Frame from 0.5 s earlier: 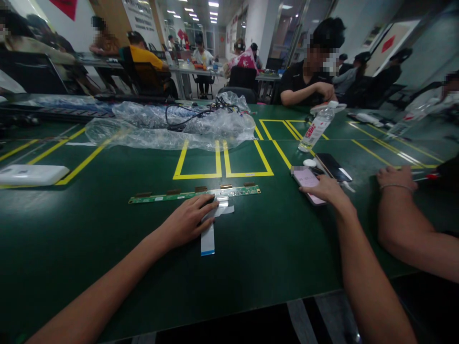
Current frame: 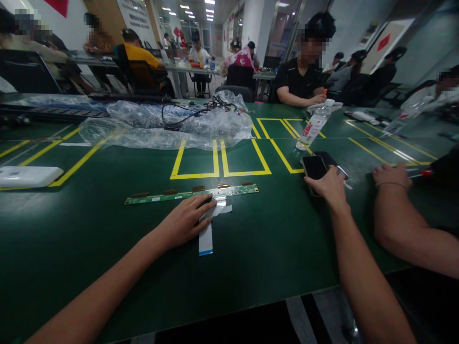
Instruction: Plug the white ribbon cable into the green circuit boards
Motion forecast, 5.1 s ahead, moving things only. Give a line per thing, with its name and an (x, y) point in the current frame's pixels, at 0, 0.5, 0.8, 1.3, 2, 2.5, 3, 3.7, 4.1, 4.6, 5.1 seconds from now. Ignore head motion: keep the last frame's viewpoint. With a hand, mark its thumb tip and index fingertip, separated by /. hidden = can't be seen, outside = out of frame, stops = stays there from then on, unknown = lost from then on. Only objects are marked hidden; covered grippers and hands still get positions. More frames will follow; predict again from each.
black smartphone: (317, 173) (303, 180) (304, 181) stops
long green circuit board: (193, 194) (193, 194) (193, 194) (193, 194) (196, 191) (149, 205) (70, 225) (78, 217) (74, 217) (74, 217) (60, 230)
white ribbon cable: (207, 226) (207, 226) (207, 226) (207, 226) (207, 222) (180, 219) (125, 216) (127, 217) (128, 217) (195, 234) (208, 238)
left hand: (209, 219)/(218, 202) (209, 219)/(217, 202) (209, 219)/(217, 202) (208, 218)/(217, 201) (213, 201)/(217, 195) (180, 205)/(185, 191) (125, 201)/(115, 188) (126, 199)/(121, 188) (126, 199)/(116, 188) (203, 216)/(206, 197) (128, 188)/(106, 186)
right hand: (304, 177)/(331, 166) (293, 182)/(312, 167) (294, 182)/(312, 171) (265, 180)/(264, 170) (229, 195)/(222, 192) (240, 191)/(230, 188) (236, 195)/(228, 194) (232, 196)/(226, 195) (232, 197)/(226, 196) (224, 209)/(214, 199) (217, 229)/(210, 206)

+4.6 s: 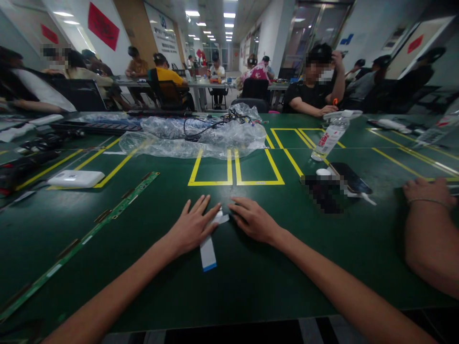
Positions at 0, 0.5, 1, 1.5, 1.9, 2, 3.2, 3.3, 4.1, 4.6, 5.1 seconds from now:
long green circuit board: (110, 217) (99, 227) (191, 210) (199, 207) (203, 207) (201, 209) (201, 207) (202, 207) (204, 207) (203, 207) (197, 212)
white ribbon cable: (207, 241) (219, 246) (220, 245) (217, 241) (209, 240) (209, 240) (214, 244) (214, 243) (215, 243) (213, 240) (213, 246)
left hand: (215, 223)/(219, 205) (152, 193)/(135, 190) (223, 221)/(219, 202) (220, 227)/(223, 209) (222, 230)/(227, 211) (222, 232)/(229, 214) (224, 233)/(226, 215) (223, 232)/(226, 214) (218, 230)/(226, 215) (219, 228)/(226, 213) (221, 221)/(226, 210)
right hand: (236, 219)/(227, 207) (228, 237)/(223, 215) (228, 237)/(224, 219) (230, 238)/(224, 216) (232, 238)/(224, 218) (235, 233)/(226, 217) (240, 228)/(231, 213) (240, 228)/(231, 213) (240, 227)/(231, 213) (239, 226)/(231, 211) (237, 228)/(228, 211)

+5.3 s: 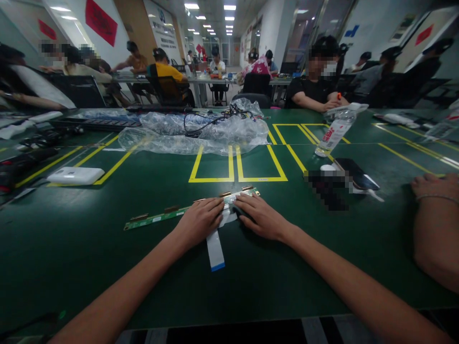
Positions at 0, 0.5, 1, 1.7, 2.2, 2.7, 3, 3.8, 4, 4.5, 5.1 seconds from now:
long green circuit board: (196, 207) (91, 216) (93, 211) (83, 217) (177, 196) (203, 204) stops
white ribbon cable: (214, 239) (127, 213) (163, 219) (225, 244) (222, 246) (214, 243) stops
left hand: (222, 214)/(226, 202) (125, 200)/(120, 198) (164, 204)/(162, 192) (167, 194)/(155, 182) (212, 214)/(207, 197) (223, 221)/(232, 211) (223, 214)/(230, 210) (226, 217)/(233, 214) (224, 215)/(232, 214) stops
right hand: (241, 219)/(232, 203) (244, 219)/(236, 209) (245, 217)/(237, 207) (239, 226)/(230, 210) (236, 230)/(230, 213) (233, 235)/(228, 211) (234, 230)/(227, 211) (237, 218)/(230, 208) (238, 214)/(230, 207) stops

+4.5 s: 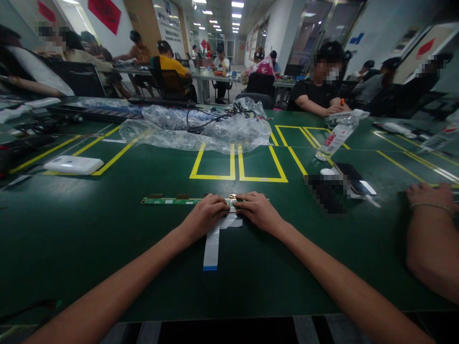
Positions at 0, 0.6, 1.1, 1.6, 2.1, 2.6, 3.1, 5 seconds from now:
left hand: (224, 211)/(230, 210) (224, 209)/(228, 211) (223, 210)/(229, 209) (220, 220)/(230, 212) (220, 222)/(229, 210) (220, 223)/(228, 208) (218, 219)/(226, 210) (219, 217)/(229, 206)
right hand: (237, 211)/(230, 205) (238, 210)/(231, 205) (237, 210)/(232, 204) (243, 219)/(232, 211) (241, 220)/(231, 209) stops

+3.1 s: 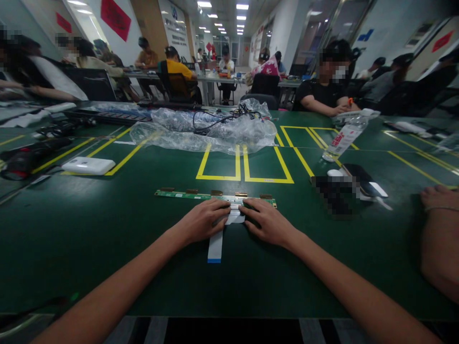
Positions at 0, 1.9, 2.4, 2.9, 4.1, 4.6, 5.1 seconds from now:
long green circuit board: (216, 198) (209, 201) (157, 202) (105, 202) (213, 201) stops
white ribbon cable: (217, 234) (217, 235) (191, 212) (169, 194) (230, 240) stops

